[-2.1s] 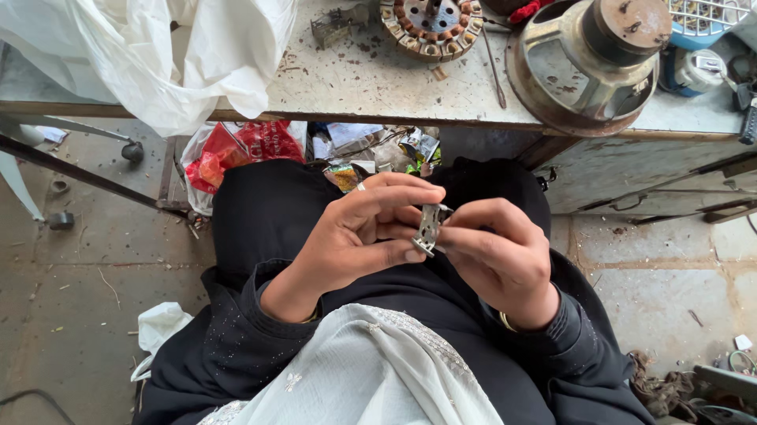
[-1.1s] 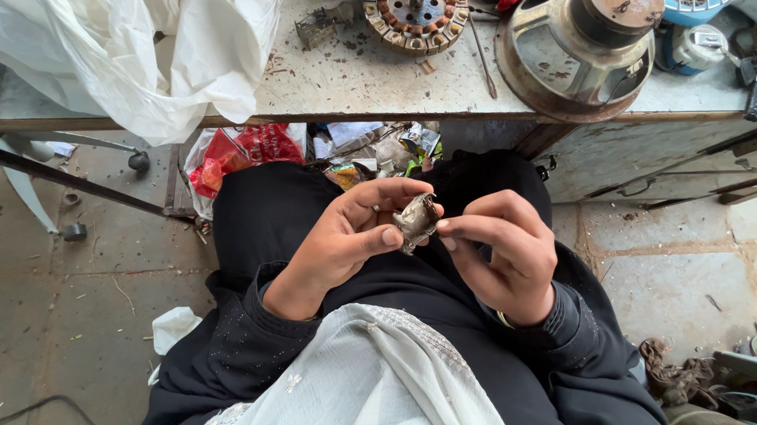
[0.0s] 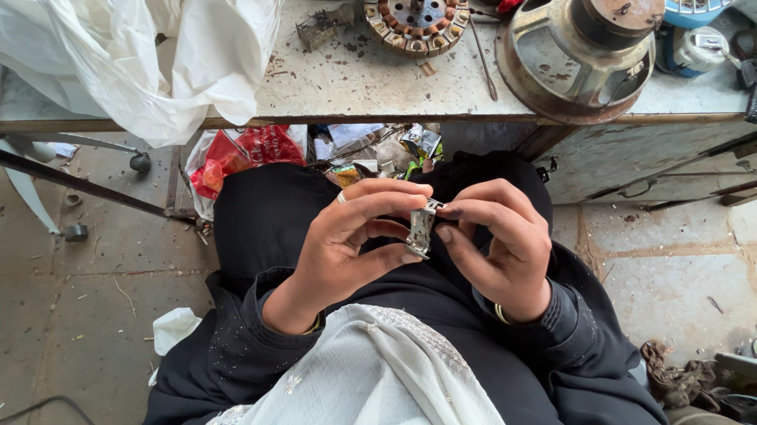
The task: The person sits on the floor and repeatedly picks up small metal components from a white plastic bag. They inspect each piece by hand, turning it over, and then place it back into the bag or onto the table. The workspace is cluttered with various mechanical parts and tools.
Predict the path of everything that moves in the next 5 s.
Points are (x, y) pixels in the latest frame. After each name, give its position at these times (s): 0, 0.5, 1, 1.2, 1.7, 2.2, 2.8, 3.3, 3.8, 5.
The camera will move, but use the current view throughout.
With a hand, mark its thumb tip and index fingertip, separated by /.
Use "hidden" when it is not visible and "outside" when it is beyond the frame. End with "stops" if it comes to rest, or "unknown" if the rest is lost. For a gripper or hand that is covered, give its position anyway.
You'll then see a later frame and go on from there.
small grey metal bobbin-shaped component: (422, 228) (425, 225) (420, 218) (414, 215) (409, 209) (414, 218) (408, 213) (415, 227) (415, 233) (416, 242)
left hand: (416, 253)/(420, 202) (415, 249)/(423, 207) (410, 241)/(421, 189) (404, 238)/(416, 186) (399, 231)/(407, 181) (409, 215)/(425, 179) (409, 230)/(411, 211) (408, 239)/(417, 222) (411, 253)/(421, 231) (403, 256)/(420, 258)
right hand: (444, 226)/(448, 207) (439, 220)/(451, 209) (419, 242)/(425, 228) (426, 234)/(430, 226) (421, 237)/(429, 227) (438, 223)/(448, 206) (437, 213)/(440, 202) (440, 228)/(440, 217) (437, 232)/(441, 221) (434, 245)/(440, 236)

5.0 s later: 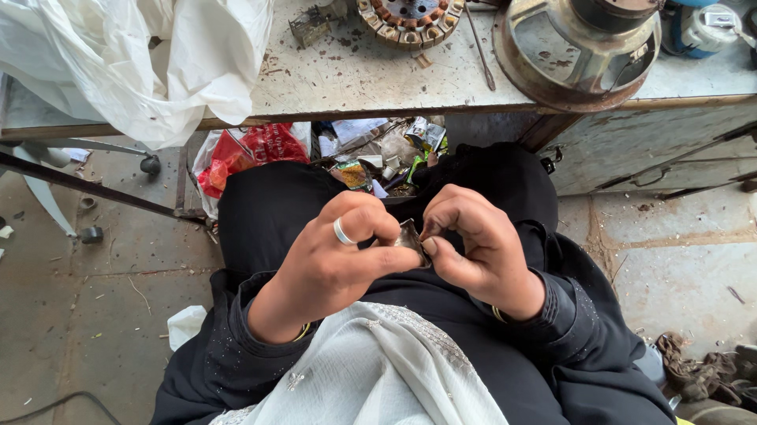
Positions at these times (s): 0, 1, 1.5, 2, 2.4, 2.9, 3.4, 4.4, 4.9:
small grey metal bobbin-shaped component: (409, 242) (411, 245) (394, 235) (392, 225) (398, 235) (390, 254) (396, 238) (402, 246) (395, 222)
left hand: (396, 256)/(412, 258) (396, 259)/(410, 264) (396, 243)/(393, 232) (390, 242)/(399, 223) (391, 245)/(408, 224) (387, 269)/(399, 255) (387, 243)/(399, 248) (383, 238)/(409, 231) (403, 236)/(405, 208)
right hand: (428, 244)/(434, 235) (434, 228)/(438, 218) (443, 222)/(433, 225) (424, 229)/(424, 214) (431, 243)/(433, 231) (422, 256)/(423, 245) (426, 241)/(430, 220) (429, 230)/(430, 218) (421, 222)/(422, 210)

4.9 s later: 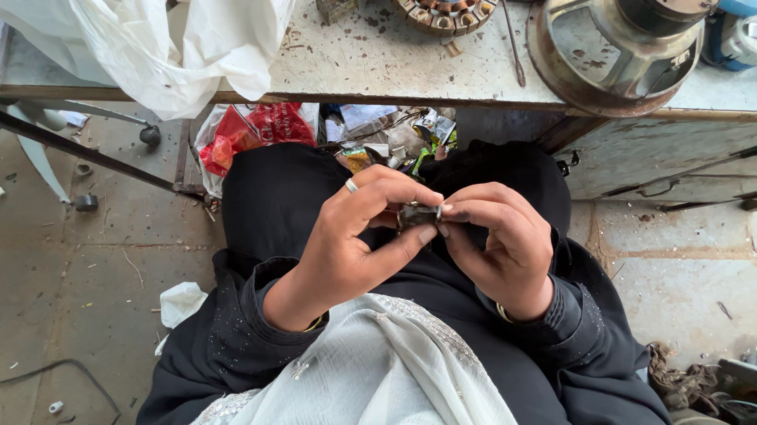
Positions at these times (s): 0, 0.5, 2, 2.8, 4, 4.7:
left hand: (428, 231)/(434, 201) (414, 220)/(427, 200) (432, 221)/(440, 195) stops

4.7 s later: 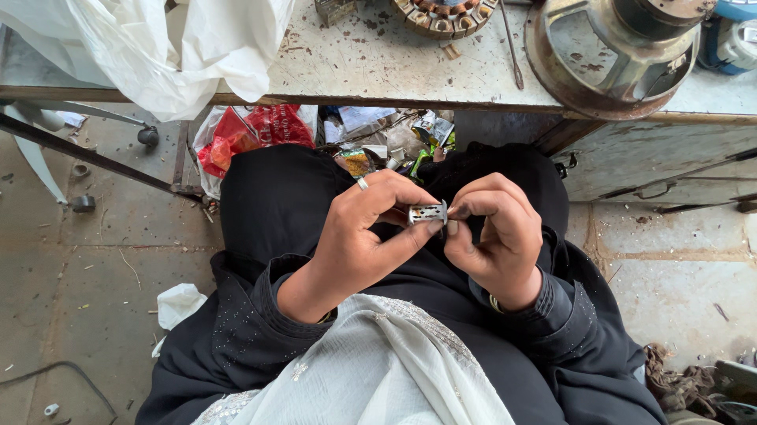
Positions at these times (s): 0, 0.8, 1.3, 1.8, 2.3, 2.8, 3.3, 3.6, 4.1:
small grey metal bobbin-shaped component: (428, 214) (423, 217) (424, 214) (404, 217) (406, 217) (404, 236) (381, 267) (397, 220) (406, 205)
left hand: (433, 224)/(431, 204) (424, 221)/(428, 201) (428, 220)/(433, 199) (407, 222)/(408, 204) (408, 219)/(415, 175) (398, 231)/(409, 221) (385, 239)/(404, 242) (372, 203)/(406, 188) (400, 232)/(406, 176)
right hand: (451, 217)/(460, 210) (445, 218)/(452, 211) (446, 220)/(452, 209) (425, 224)/(432, 216) (433, 230)/(439, 221) (421, 250)/(428, 236) (416, 275)/(415, 263) (433, 230)/(438, 219) (443, 220)/(451, 202)

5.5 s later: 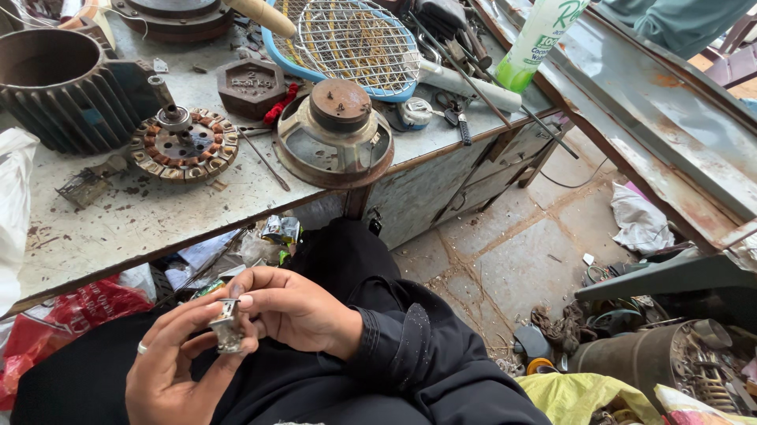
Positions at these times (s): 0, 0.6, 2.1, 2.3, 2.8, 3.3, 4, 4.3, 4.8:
small grey metal bobbin-shaped component: (228, 326) (232, 323) (221, 320) (228, 311) (221, 312) (207, 309) (204, 312) (195, 311) (181, 310)
left hand: (247, 343)/(223, 305) (251, 342)/(224, 302) (241, 340)/(208, 297) (246, 333)/(218, 288) (236, 335)/(211, 289) (226, 332)/(200, 288) (219, 335)/(204, 287) (208, 341)/(187, 298) (194, 337)/(170, 295)
right hand: (246, 295)/(235, 296) (244, 305)/(251, 298) (239, 311)/(231, 302) (257, 299)/(252, 290) (261, 282)/(258, 280) (354, 114)/(351, 110) (301, 209)/(293, 204) (245, 335)/(231, 318) (232, 355)/(217, 346)

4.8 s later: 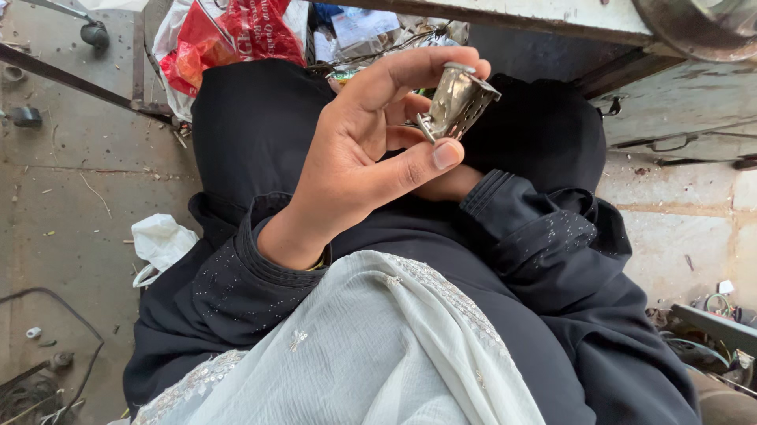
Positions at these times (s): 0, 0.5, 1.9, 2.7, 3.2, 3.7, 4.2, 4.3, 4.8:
small grey metal bobbin-shaped component: (457, 104) (444, 96) (395, 93) (377, 95) (351, 65) (366, 46) outside outside hidden
left hand: (452, 151)/(452, 73) (442, 145)/(441, 62) (397, 128)/(402, 57) (375, 132)/(380, 53) (359, 106)/(353, 25) (369, 82)/(357, 3) outside outside outside
right hand: (388, 174)/(373, 154) (429, 106)/(404, 104) (605, 61)/(608, 44) (372, 178)/(369, 166) (401, 142)/(394, 125) (415, 149)/(411, 136) (469, 124)/(468, 101) (466, 126)/(465, 104) (463, 129)/(462, 109)

